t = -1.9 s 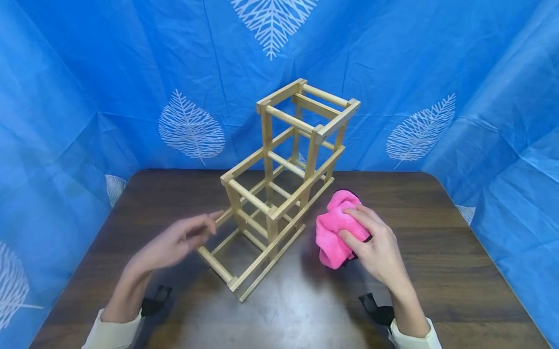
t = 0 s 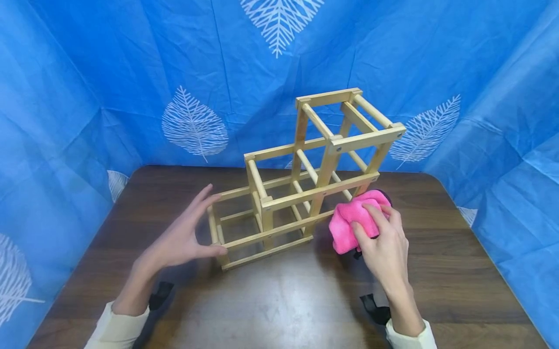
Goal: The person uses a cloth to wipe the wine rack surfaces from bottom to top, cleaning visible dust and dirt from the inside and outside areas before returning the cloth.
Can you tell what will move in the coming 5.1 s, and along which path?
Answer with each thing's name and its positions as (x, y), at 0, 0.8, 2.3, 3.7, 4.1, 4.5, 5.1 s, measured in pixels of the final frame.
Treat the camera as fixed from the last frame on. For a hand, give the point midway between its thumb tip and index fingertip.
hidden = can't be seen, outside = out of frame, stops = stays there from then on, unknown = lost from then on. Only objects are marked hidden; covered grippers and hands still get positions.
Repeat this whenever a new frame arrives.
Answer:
pink cloth: (358, 221) (341, 223) (268, 248) (297, 242) (322, 234) (351, 226) (389, 205)
right hand: (362, 215) (344, 217) (265, 249) (298, 238) (325, 228) (355, 216) (397, 200)

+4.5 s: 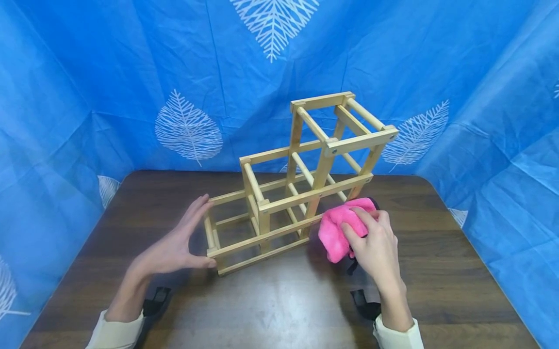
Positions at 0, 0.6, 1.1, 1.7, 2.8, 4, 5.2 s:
pink cloth: (346, 228) (383, 207) (378, 201) (369, 207) (400, 197) (345, 203) (293, 215)
right hand: (350, 219) (390, 202) (378, 199) (370, 205) (406, 195) (341, 204) (288, 220)

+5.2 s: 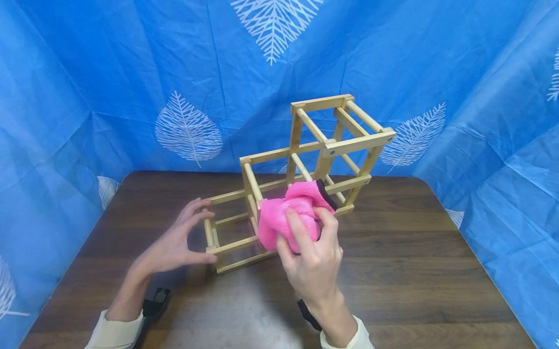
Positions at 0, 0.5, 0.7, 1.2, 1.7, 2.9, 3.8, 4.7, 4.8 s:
pink cloth: (293, 215) (308, 211) (322, 207) (345, 201) (371, 193) (337, 195) (383, 158) (397, 146) (391, 148)
right hand: (288, 220) (305, 213) (320, 209) (347, 200) (372, 189) (338, 198) (385, 154) (396, 139) (387, 140)

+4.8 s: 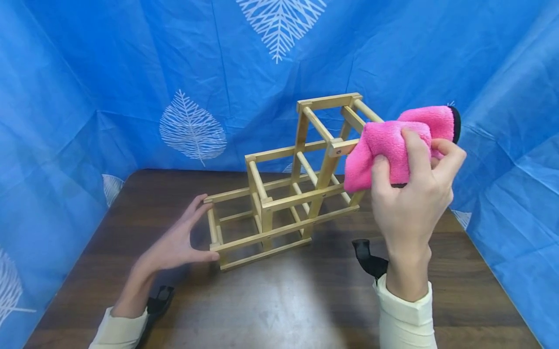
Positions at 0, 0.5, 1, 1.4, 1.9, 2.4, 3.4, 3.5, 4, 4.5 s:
pink cloth: (400, 148) (359, 155) (382, 155) (413, 155) (390, 182) (336, 237) (303, 257) (300, 259) (280, 269) (251, 278)
right hand: (397, 141) (352, 153) (383, 151) (423, 147) (396, 179) (339, 235) (307, 249) (304, 250) (279, 259) (249, 268)

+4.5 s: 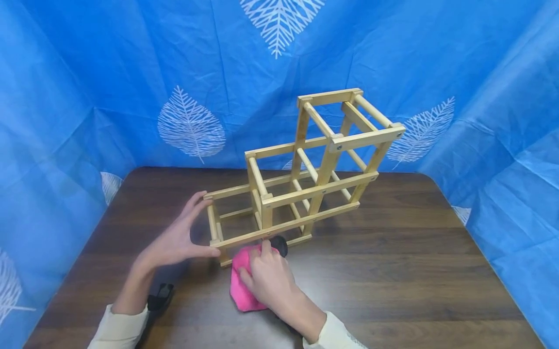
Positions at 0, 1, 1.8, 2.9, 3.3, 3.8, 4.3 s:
wooden wine rack: (304, 184) (304, 184) (306, 181) (308, 181) (306, 185) (304, 195) (300, 203)
pink cloth: (252, 275) (300, 262) (383, 231) (387, 226) (394, 225) (397, 225) (404, 224)
right hand: (249, 265) (306, 251) (393, 217) (403, 213) (411, 212) (416, 210) (424, 211)

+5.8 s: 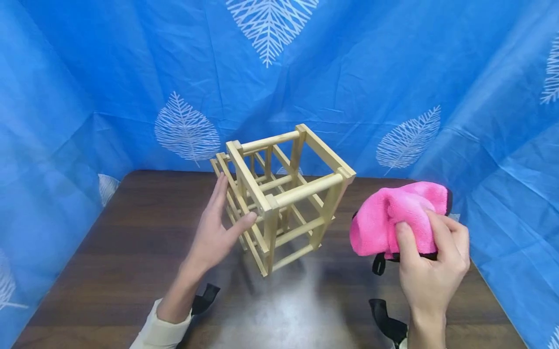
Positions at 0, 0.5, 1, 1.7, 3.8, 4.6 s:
pink cloth: (399, 220) (401, 194) (374, 200) (313, 228) (376, 199) (344, 227)
right hand: (416, 216) (406, 197) (366, 205) (294, 249) (363, 213) (334, 243)

